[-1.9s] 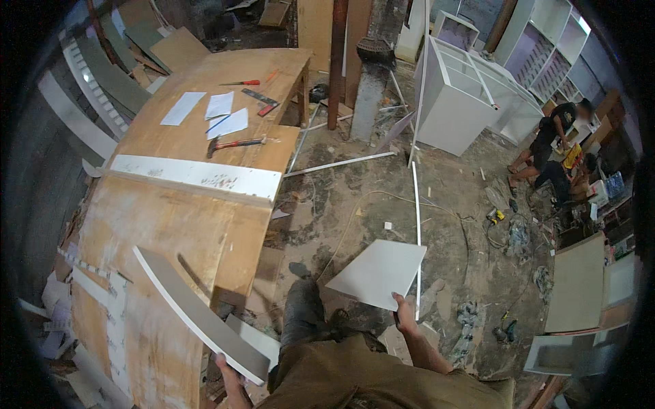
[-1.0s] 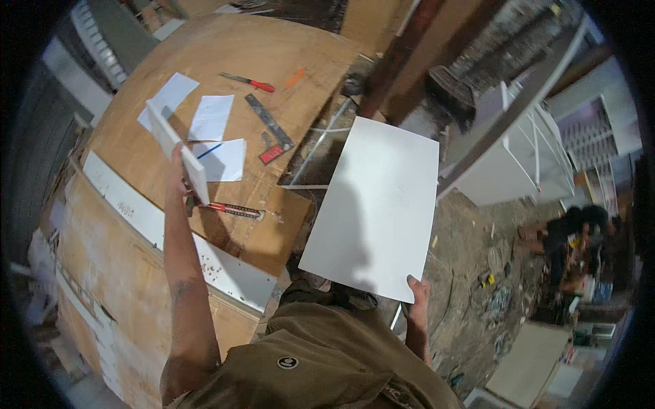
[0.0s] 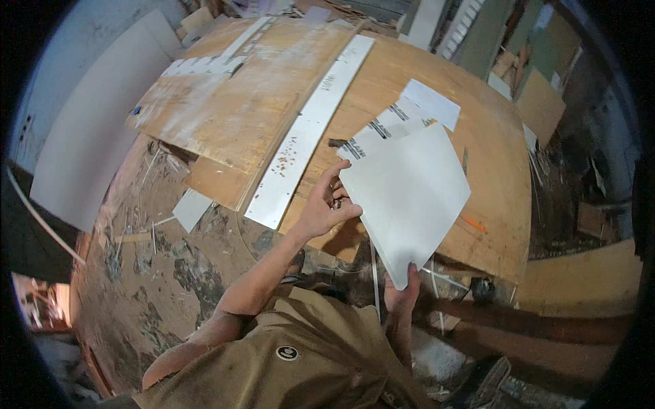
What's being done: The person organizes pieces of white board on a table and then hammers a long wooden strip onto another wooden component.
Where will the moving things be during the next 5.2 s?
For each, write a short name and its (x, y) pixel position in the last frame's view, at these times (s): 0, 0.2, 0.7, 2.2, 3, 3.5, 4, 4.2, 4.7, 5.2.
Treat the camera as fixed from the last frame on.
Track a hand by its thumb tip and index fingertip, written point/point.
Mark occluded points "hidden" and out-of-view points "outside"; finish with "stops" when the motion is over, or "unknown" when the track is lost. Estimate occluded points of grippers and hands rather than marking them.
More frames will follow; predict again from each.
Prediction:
wide plain white board: (407, 196) (388, 193) (369, 194) (234, 153) (248, 144) (247, 134) (248, 139) stops
left hand: (359, 209)/(347, 164) (332, 191)/(324, 155) (307, 186)/(297, 163) (185, 129)/(190, 124) (195, 134)/(197, 127) (175, 151)/(177, 153) (176, 144)/(181, 147) (176, 144)/(178, 146) (198, 140)/(198, 129) (174, 147)/(171, 143)
right hand: (416, 266)/(409, 254) (392, 262)/(384, 252) (350, 246)/(347, 241) (237, 171)/(236, 175) (234, 176)/(240, 156) (234, 165)/(245, 148) (231, 165)/(246, 148) (234, 166)/(249, 150) (241, 167)/(253, 152) (242, 166)/(253, 151)

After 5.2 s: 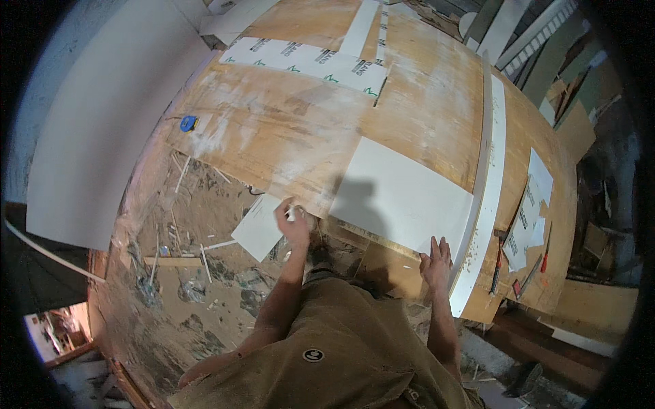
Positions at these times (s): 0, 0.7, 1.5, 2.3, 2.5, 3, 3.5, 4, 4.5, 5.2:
wide plain white board: (402, 197) (405, 196) (405, 196) (405, 196) (405, 196) (405, 196) (405, 196) (397, 196) (400, 196) (175, 263)
left hand: (299, 208)/(287, 198) (304, 189)/(287, 189) (306, 187)/(283, 186) (308, 190)/(285, 188) (308, 189)/(286, 186) (309, 190)/(287, 185) (304, 193)/(290, 192) (347, 227)/(337, 219) (369, 241)/(367, 231) (156, 305)/(169, 289)
right hand: (425, 256)/(437, 239) (425, 259)/(437, 239) (425, 255)/(438, 236) (426, 256)/(439, 236) (425, 256)/(438, 236) (425, 255)/(438, 236) (423, 256)/(438, 239) (440, 204)/(453, 188) (409, 175)/(427, 162) (155, 247)/(155, 237)

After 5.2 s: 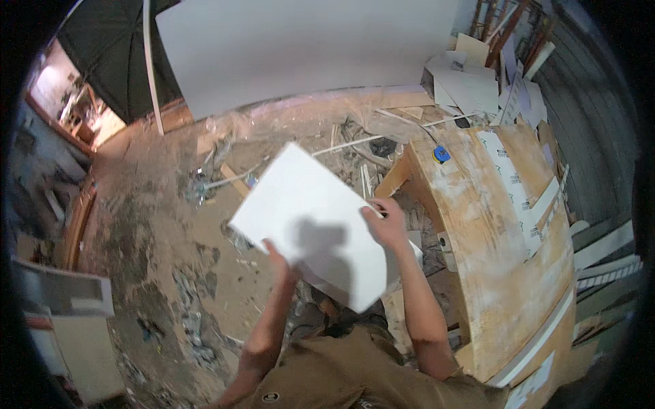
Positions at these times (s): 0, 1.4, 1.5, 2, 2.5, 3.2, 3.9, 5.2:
wide plain white board: (317, 225) (325, 133) (337, 131) (392, 109) (453, 86) (401, 145) (343, 197) outside
left hand: (267, 241)/(286, 238) (306, 112)/(302, 122) (327, 102)/(322, 112) (376, 82)/(374, 86) (422, 69)/(421, 74) (420, 91)/(418, 104) (388, 167)/(386, 186) (419, 401)/(416, 394)
right hand: (368, 214)/(372, 205) (349, 129)/(350, 149) (358, 131)/(358, 150) (399, 107)/(397, 118) (451, 83)/(451, 90) (343, 104)/(341, 109) (277, 154)/(263, 176) outside

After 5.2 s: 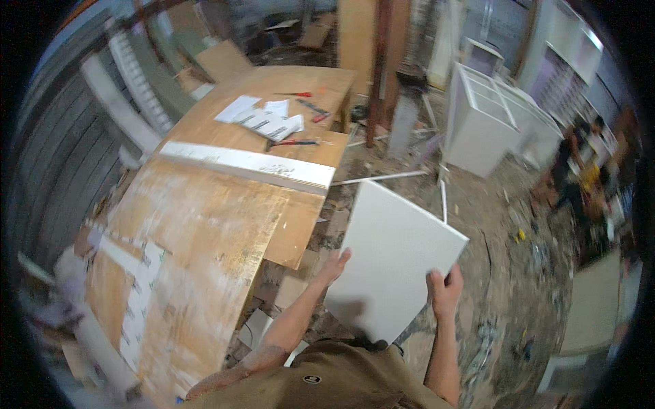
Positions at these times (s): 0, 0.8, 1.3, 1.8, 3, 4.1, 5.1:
wide plain white board: (391, 260) (361, 156) (287, 126) (269, 128) stops
left hand: (349, 252)/(346, 250) (346, 162)/(333, 163) (270, 136)/(260, 141) (254, 137)/(244, 143) (249, 136)/(240, 147) (249, 133)/(242, 144) (250, 129)/(243, 139)
right hand: (434, 271)/(439, 263) (400, 171)/(397, 178) (311, 119)/(313, 124) (293, 123)/(295, 128) (289, 117)/(290, 122) stops

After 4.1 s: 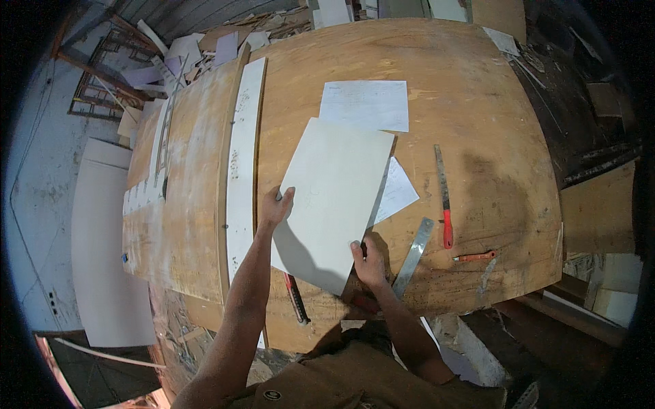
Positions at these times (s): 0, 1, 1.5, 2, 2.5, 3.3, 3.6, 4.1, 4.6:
wide plain white board: (332, 201) (330, 202) (331, 203) (331, 203) (336, 205) (251, 326) (234, 376) (231, 403) (208, 378)
left hand: (293, 189)/(285, 183) (294, 189)/(286, 183) (294, 190)/(285, 184) (295, 189)/(286, 184) (309, 210)/(306, 204) (251, 361)/(251, 342) (249, 401)/(246, 388) outside (216, 404)/(220, 395)
right hand: (354, 244)/(359, 241) (355, 245)/(360, 241) (356, 245)/(360, 242) (356, 243)/(359, 242) (371, 234)/(369, 229) (298, 339)/(289, 318) (260, 381)/(254, 368) (240, 401)/(240, 393) (219, 379)/(219, 373)

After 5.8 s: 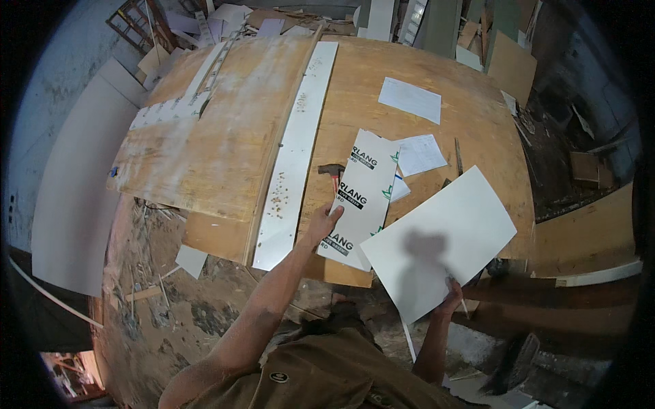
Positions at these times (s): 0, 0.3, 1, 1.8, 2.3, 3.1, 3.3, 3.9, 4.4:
wide plain white board: (440, 241) (421, 224) (363, 206) hidden hidden hidden hidden hidden hidden
narrow white board with printed logos: (361, 198) (368, 179) hidden hidden hidden hidden hidden hidden hidden
left hand: (342, 209)/(344, 205) (347, 197)/(346, 195) (241, 358)/(246, 363) (147, 301)/(152, 304) (128, 265)/(131, 267) (106, 181)/(108, 182) (112, 155)/(114, 159) (146, 104)/(145, 106) (162, 70)/(160, 71)
right hand: (454, 282)/(446, 269) (451, 258)/(436, 249) (321, 191)/(333, 182) (129, 247)/(134, 243) (106, 206)/(109, 206) (144, 168)/(146, 171) (141, 124)/(142, 126) (148, 116)/(148, 118) (159, 91)/(161, 92)

